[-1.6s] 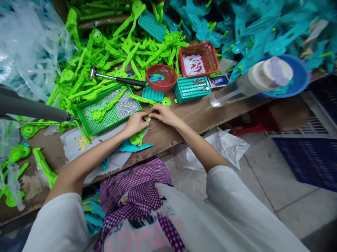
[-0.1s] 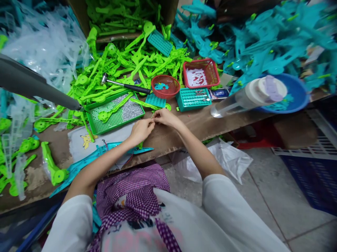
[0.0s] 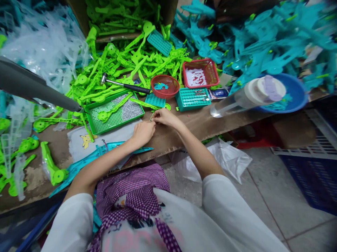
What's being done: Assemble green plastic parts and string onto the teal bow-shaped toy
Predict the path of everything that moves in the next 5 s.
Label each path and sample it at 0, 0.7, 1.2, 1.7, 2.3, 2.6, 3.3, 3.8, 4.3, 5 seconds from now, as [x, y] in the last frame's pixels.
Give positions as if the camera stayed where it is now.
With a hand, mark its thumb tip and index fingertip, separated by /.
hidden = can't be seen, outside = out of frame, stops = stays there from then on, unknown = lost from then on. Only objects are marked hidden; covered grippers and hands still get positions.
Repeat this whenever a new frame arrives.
green plastic bow limb with round end: [152, 120] [145, 131] stops
left hand: [153, 127]/[154, 129] [139, 130]/[141, 132] [146, 133]/[142, 134] [147, 131]/[141, 134] [147, 131]/[141, 134] [148, 130]/[142, 133] [146, 132]/[142, 134] [146, 132]/[144, 133] stops
right hand: [152, 120]/[152, 121] [152, 120]/[152, 121] [152, 120]/[152, 120] [152, 120]/[152, 120] [153, 120]/[152, 120] [147, 131]/[148, 132] [148, 134]/[146, 135] [146, 133]/[149, 131] [146, 133]/[147, 127] [147, 134]/[147, 132]

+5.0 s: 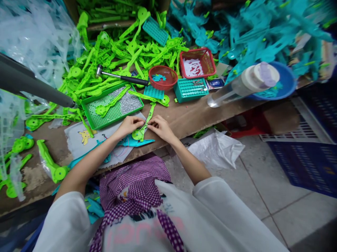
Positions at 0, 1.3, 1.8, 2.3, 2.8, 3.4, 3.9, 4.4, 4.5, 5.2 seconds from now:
left hand: [144, 123]/[146, 123] [143, 125]/[145, 125] [143, 126]/[145, 125] [143, 126]/[145, 127] [144, 126]/[145, 126] [144, 126]/[146, 125] [144, 126]/[144, 127] [144, 127]/[142, 129] stops

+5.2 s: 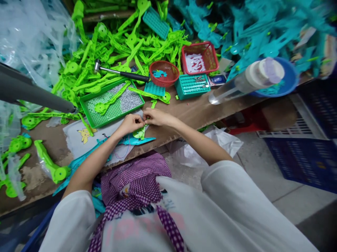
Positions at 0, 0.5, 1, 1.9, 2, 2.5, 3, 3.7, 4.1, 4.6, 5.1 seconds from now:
left hand: [144, 124]/[143, 126] [145, 124]/[146, 121] [145, 124]/[149, 119] [145, 124]/[150, 119] [145, 124]/[150, 119] [145, 124]/[150, 120] [145, 124]/[150, 120] [145, 124]/[149, 119] [145, 124]/[148, 117] [139, 134]/[142, 134] [130, 136]/[136, 132]
right hand: [146, 122]/[145, 121] [150, 119]/[145, 115] [150, 117]/[150, 115] [152, 111]/[149, 111] [153, 111]/[149, 111] [153, 112]/[149, 110] [154, 113]/[154, 110] [156, 92]/[155, 92] [148, 126]/[145, 121] [145, 123]/[145, 122] [148, 124]/[145, 121]

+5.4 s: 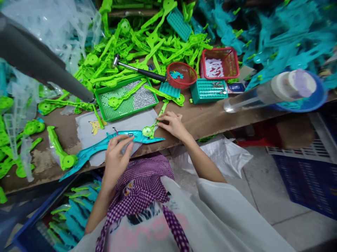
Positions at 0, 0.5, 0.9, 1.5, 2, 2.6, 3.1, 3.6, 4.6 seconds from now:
left hand: [133, 141]/[136, 136] [158, 124]/[156, 124] [157, 123]/[155, 123] [147, 141]/[148, 132] [140, 131]/[143, 131] [142, 134]/[141, 133] [154, 129]/[153, 121] [153, 126]/[155, 124] [154, 122]/[154, 123]
right hand: [157, 122]/[156, 121] [156, 122]/[155, 119] [164, 113]/[158, 111] [160, 125]/[155, 122] [157, 124]/[155, 123] [157, 125]/[156, 123] [157, 124]/[156, 123] [157, 123]/[155, 122] [154, 122]/[157, 120]

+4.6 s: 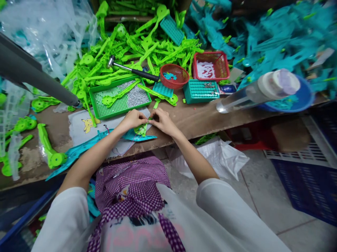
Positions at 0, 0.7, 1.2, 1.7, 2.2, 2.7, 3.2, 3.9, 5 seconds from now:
left hand: [147, 121]/[147, 122] [149, 121]/[147, 122] [148, 120]/[150, 120] [148, 120]/[151, 119] [148, 121]/[151, 119] [147, 124]/[151, 123] [143, 131]/[142, 122] [134, 129]/[137, 126] [136, 136]/[141, 135]
right hand: [147, 121]/[150, 119] [167, 103]/[166, 103] [153, 119]/[147, 115] [154, 123]/[148, 115] [156, 122]/[150, 116] [158, 123]/[150, 116] [151, 123]/[145, 118] [145, 126]/[141, 124] [145, 126]/[144, 126]

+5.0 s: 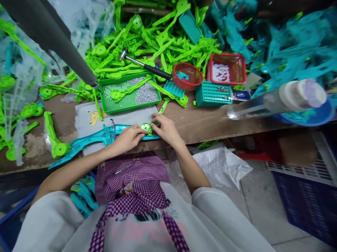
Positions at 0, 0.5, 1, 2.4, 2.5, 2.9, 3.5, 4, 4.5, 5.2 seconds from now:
teal bow-shaped toy body: [108, 134] [108, 134] [108, 134] [107, 136] [108, 136] [107, 136] [108, 137] [107, 137] [105, 138] [98, 141]
left hand: [143, 133]/[148, 133] [137, 128]/[142, 128] [142, 133]/[147, 134] [128, 129]/[135, 129] [127, 127]/[133, 128] [124, 128]/[131, 131] [125, 126]/[131, 131] [126, 126]/[132, 130] [116, 129]/[120, 124] [48, 115]/[49, 122]
right hand: [152, 124]/[151, 124] [153, 126]/[150, 124] [156, 126]/[151, 123] [140, 132]/[137, 130] [140, 133]/[136, 130] [140, 133]/[135, 129] [141, 134]/[135, 131] [141, 134]/[135, 134] [164, 124]/[160, 123] [117, 129]/[112, 128]

